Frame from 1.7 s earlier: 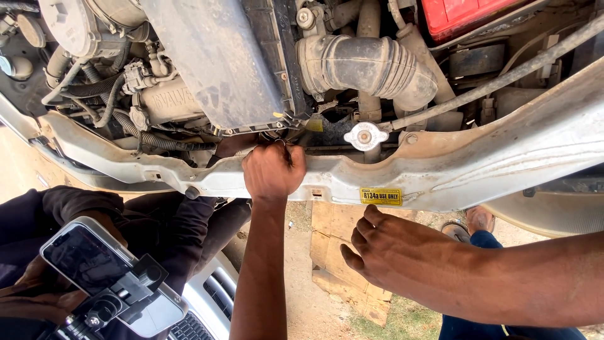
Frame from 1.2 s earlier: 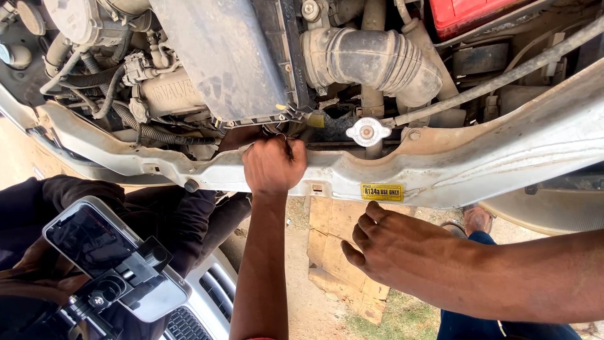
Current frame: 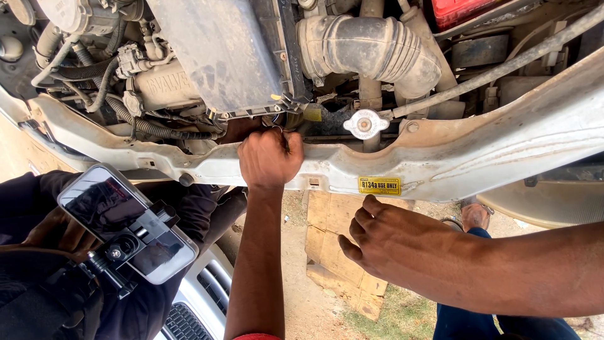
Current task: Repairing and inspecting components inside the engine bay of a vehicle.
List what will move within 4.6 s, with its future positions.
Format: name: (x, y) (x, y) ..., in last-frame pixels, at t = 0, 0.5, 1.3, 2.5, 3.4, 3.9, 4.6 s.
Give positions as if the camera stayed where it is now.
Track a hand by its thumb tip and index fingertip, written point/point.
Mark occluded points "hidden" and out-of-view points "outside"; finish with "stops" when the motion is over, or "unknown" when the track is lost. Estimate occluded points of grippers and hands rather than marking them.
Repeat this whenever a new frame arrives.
right hand: (402, 254)/(351, 234) (402, 253)/(361, 238) (399, 259)/(356, 237) (397, 251)/(357, 234) (388, 249)/(349, 234) stops

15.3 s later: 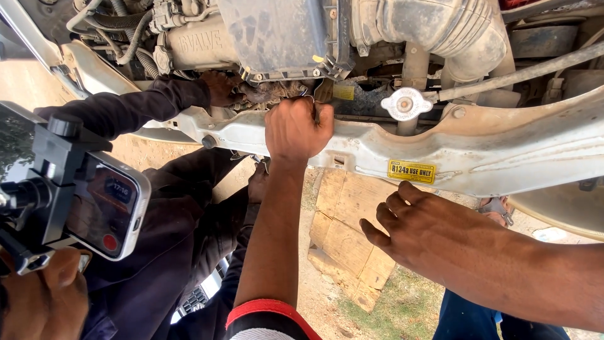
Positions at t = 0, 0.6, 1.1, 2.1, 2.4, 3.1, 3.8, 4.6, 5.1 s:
left hand: (322, 105)/(311, 119) (324, 104)/(314, 111) (324, 105)/(314, 114) (324, 103)/(312, 115) (321, 103)/(311, 117) (324, 105)/(314, 115) (328, 113)/(318, 120) (315, 116)/(304, 126) (314, 114)/(303, 123)
right hand: (431, 242)/(376, 222) (425, 248)/(373, 223) (424, 249)/(375, 225) (424, 242)/(375, 223) (421, 242)/(375, 223) (429, 257)/(395, 234) (420, 206)/(377, 200) (434, 213)/(399, 197) (411, 218)/(383, 191)

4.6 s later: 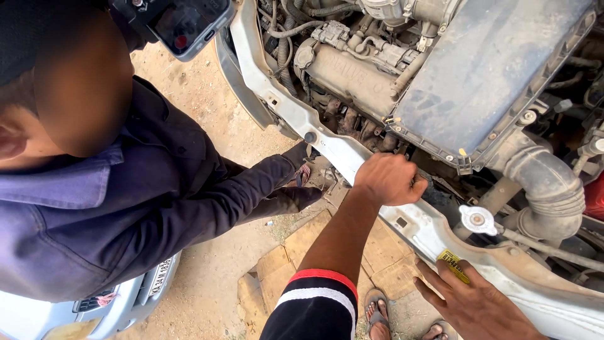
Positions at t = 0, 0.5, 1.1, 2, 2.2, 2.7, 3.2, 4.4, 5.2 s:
right hand: (450, 308)/(426, 279) (448, 299)/(429, 266) (466, 305)/(432, 276) (463, 316)/(426, 286) (463, 316)/(429, 290) (466, 315)/(427, 288) (465, 317)/(426, 288) (465, 319)/(429, 293) (470, 318)/(430, 290)

